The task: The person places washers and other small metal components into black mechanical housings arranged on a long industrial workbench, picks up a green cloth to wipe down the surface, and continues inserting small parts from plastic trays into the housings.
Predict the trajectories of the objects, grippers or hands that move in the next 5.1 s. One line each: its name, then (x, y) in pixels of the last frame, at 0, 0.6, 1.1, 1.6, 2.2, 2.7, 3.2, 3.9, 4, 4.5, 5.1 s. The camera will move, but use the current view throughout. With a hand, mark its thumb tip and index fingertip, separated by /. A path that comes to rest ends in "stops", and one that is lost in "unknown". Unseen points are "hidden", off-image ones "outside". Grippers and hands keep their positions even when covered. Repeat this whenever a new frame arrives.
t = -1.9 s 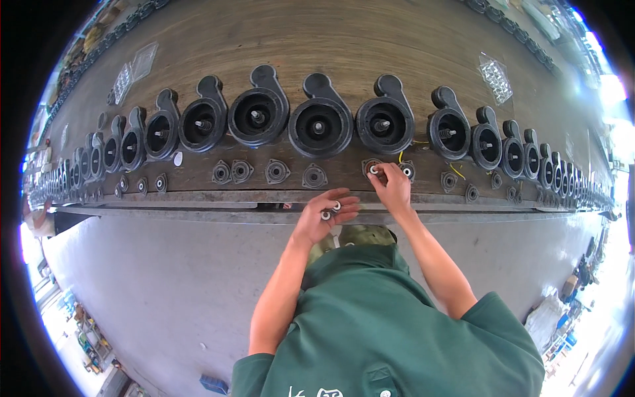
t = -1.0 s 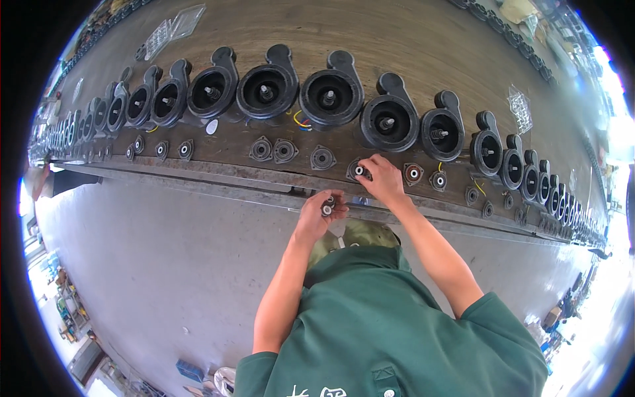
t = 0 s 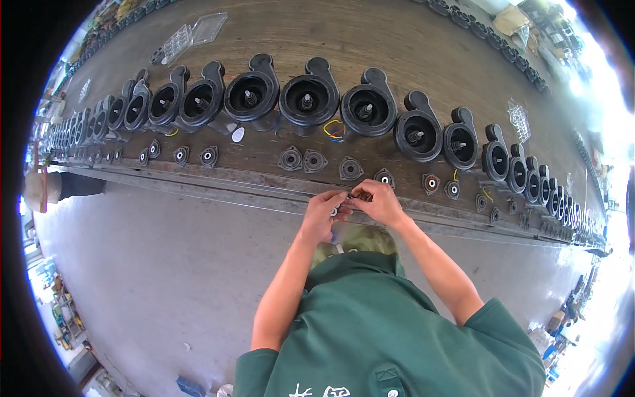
white-faced seal ring: (350, 197) (352, 168) stops
white-faced seal ring: (333, 211) (324, 169) (315, 161) stops
white-faced seal ring: hidden hidden hidden (309, 188) (292, 157) stops
white-faced seal ring: hidden hidden hidden (308, 198) (290, 222) (296, 215) (323, 210) (475, 226) (480, 226) stops
left hand: (343, 193)/(347, 195) (320, 169)/(321, 172) (304, 160)/(308, 166) (297, 173)/(312, 180) (282, 205)/(293, 206) (286, 201)/(298, 202) (308, 195)/(326, 193) (473, 218)/(477, 218) (480, 218)/(482, 219) (480, 217)/(481, 217) (482, 214)/(484, 215)
right hand: (352, 200)/(356, 193) (354, 167)/(359, 164) (353, 168)/(357, 164) (314, 187)/(316, 180) (296, 154)/(299, 151) (321, 164)/(321, 156) (332, 196)/(330, 185) (489, 224)/(490, 217) (496, 218)/(498, 213) (490, 222)/(492, 217) (488, 221)/(491, 215)

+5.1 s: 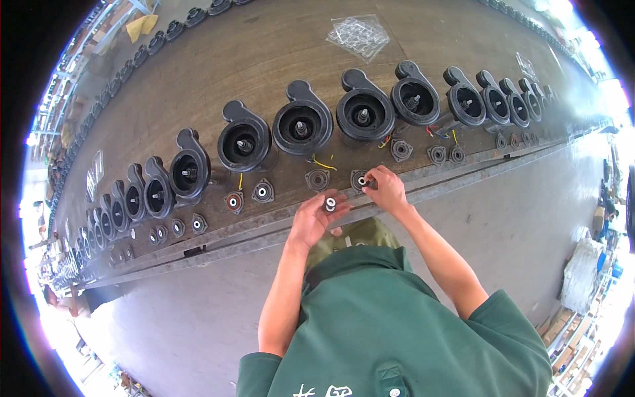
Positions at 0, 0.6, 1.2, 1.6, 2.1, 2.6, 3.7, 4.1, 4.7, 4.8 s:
white-faced seal ring: (330, 202) (379, 169) (401, 149) stops
white-faced seal ring: (329, 207) (334, 205) (316, 187) (317, 181) stops
left hand: (322, 195)/(337, 192) (335, 206)/(342, 196) (315, 187)/(316, 190) (315, 179)/(313, 186) (315, 179)/(309, 188) (362, 174)/(383, 181) (375, 205)/(383, 206) (365, 210)/(371, 210) (390, 208)/(396, 212) (401, 208)/(406, 211)
right hand: (366, 189)/(367, 179) (374, 179)/(382, 168) (399, 155)/(404, 146) (399, 152)/(406, 146) (398, 151)/(406, 146) (392, 202)/(392, 186) (435, 151)/(432, 145) (428, 158)/(428, 155) (454, 194)/(457, 192) (464, 203)/(466, 201)

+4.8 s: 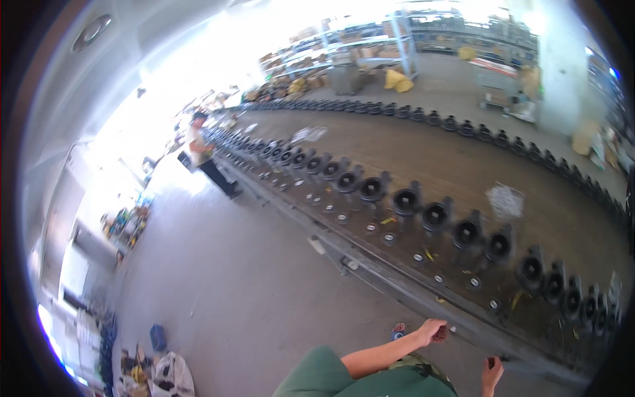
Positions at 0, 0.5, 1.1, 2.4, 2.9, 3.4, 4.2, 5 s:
left hand: (446, 321)/(446, 326) (497, 379)/(494, 381) (564, 394)/(562, 396) unknown
right hand: (486, 360)/(488, 360) outside unknown

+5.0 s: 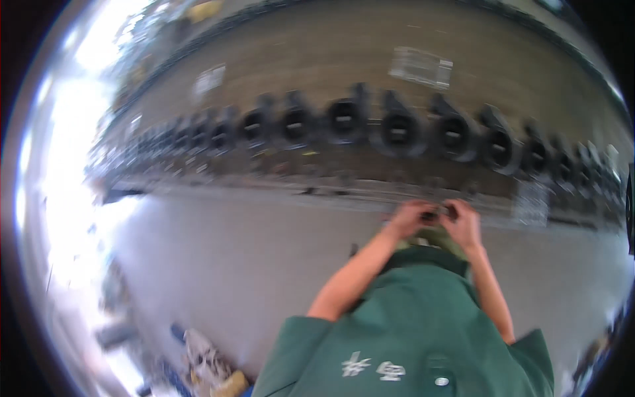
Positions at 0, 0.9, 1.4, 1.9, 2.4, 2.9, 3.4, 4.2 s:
stack of black and white seal rings: (429, 216) (433, 209) (415, 209) (397, 208) (388, 209) (378, 208) (361, 209) (333, 199)
white-faced seal ring: hidden (448, 203) (436, 187) stops
white-faced seal ring: hidden hidden hidden hidden (395, 203) (405, 178) stops
white-faced seal ring: hidden hidden hidden hidden hidden (381, 206) (363, 206) (355, 174)
left hand: (431, 209)/(436, 207) (430, 204)/(439, 200) (412, 205)/(419, 200) (394, 200)/(403, 198) (387, 200)/(399, 199) (376, 199)/(388, 198) (358, 198)/(370, 195) (328, 192)/(340, 190)
right hand: (447, 214)/(450, 205) (449, 207)/(453, 194) (437, 189)/(438, 187) (438, 185)/(440, 183) (401, 205)/(402, 198) (407, 178)/(411, 176) (368, 212)/(364, 200) (356, 183)/(359, 172)

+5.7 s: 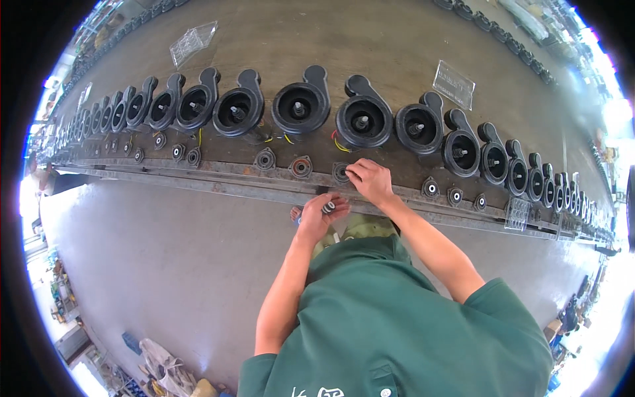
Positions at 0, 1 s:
stack of black and white seal rings: (328, 207) (291, 208)
left hand: (327, 195)/(338, 194) (288, 193)/(302, 193)
right hand: (349, 174)/(350, 172) (301, 215)/(296, 200)

